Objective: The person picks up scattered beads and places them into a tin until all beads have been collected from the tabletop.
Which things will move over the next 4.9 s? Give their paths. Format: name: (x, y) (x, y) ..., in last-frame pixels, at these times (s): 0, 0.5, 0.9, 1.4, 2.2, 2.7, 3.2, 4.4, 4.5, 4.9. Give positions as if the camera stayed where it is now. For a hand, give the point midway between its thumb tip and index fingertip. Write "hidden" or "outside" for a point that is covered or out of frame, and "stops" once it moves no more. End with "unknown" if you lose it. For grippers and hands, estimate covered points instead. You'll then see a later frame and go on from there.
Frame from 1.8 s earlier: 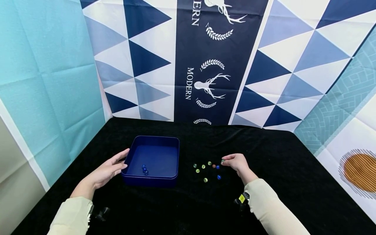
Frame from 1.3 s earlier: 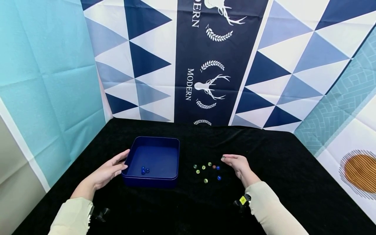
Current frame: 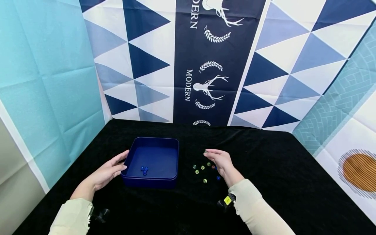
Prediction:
green glass marble: (206, 152) (195, 151) (185, 151) (171, 151) (149, 170) stops
right hand: (212, 152) (201, 151) (191, 151) (177, 152) (165, 153) (170, 156) (178, 159) (204, 166) (206, 167) (215, 167)

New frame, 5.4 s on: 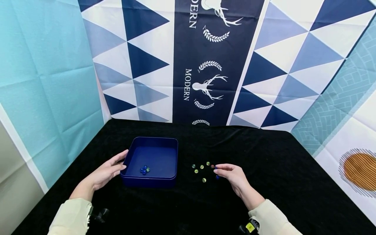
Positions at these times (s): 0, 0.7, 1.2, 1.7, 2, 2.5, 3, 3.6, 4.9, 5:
blue glass marble: (217, 178) (217, 177) (217, 174) (214, 170) (210, 165) (202, 160) (192, 155) (179, 154) (147, 168) (147, 168)
right hand: (220, 169) (223, 178) (223, 175) (219, 170) (215, 166) (209, 161) (198, 157) (185, 155) (165, 151) (165, 151)

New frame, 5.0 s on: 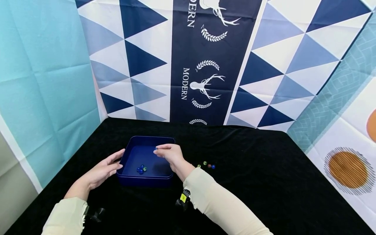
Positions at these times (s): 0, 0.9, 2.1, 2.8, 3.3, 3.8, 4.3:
right hand: (161, 149) (167, 156) (188, 165) (207, 164) (216, 163) (220, 160) (219, 165)

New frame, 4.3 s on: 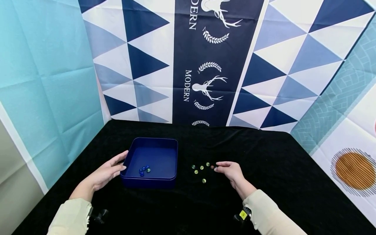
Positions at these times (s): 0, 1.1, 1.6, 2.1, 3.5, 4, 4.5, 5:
blue glass marble: (217, 167) (216, 164) (212, 158) (205, 156) (184, 150) (173, 150) (164, 150) (158, 152)
right hand: (222, 167) (222, 165) (218, 159) (211, 155) (190, 151) (180, 150) (170, 150) (164, 151)

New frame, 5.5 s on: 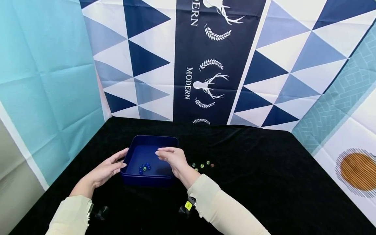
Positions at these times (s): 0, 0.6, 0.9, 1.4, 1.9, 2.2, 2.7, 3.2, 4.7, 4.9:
right hand: (163, 151) (168, 156) (170, 157) (179, 160) (187, 164) (191, 166) (200, 167) (208, 165) (218, 167) (218, 167)

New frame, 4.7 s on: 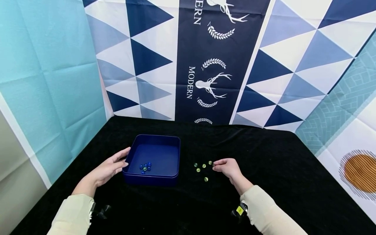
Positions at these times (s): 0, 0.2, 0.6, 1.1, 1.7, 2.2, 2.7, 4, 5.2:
reddish-brown glass marble: (214, 166) (214, 165) (215, 162) (211, 158) (202, 153) (191, 150) (179, 150) (150, 170) (150, 170)
right hand: (220, 167) (220, 167) (221, 162) (217, 158) (207, 153) (196, 150) (185, 150) (181, 148) (206, 155)

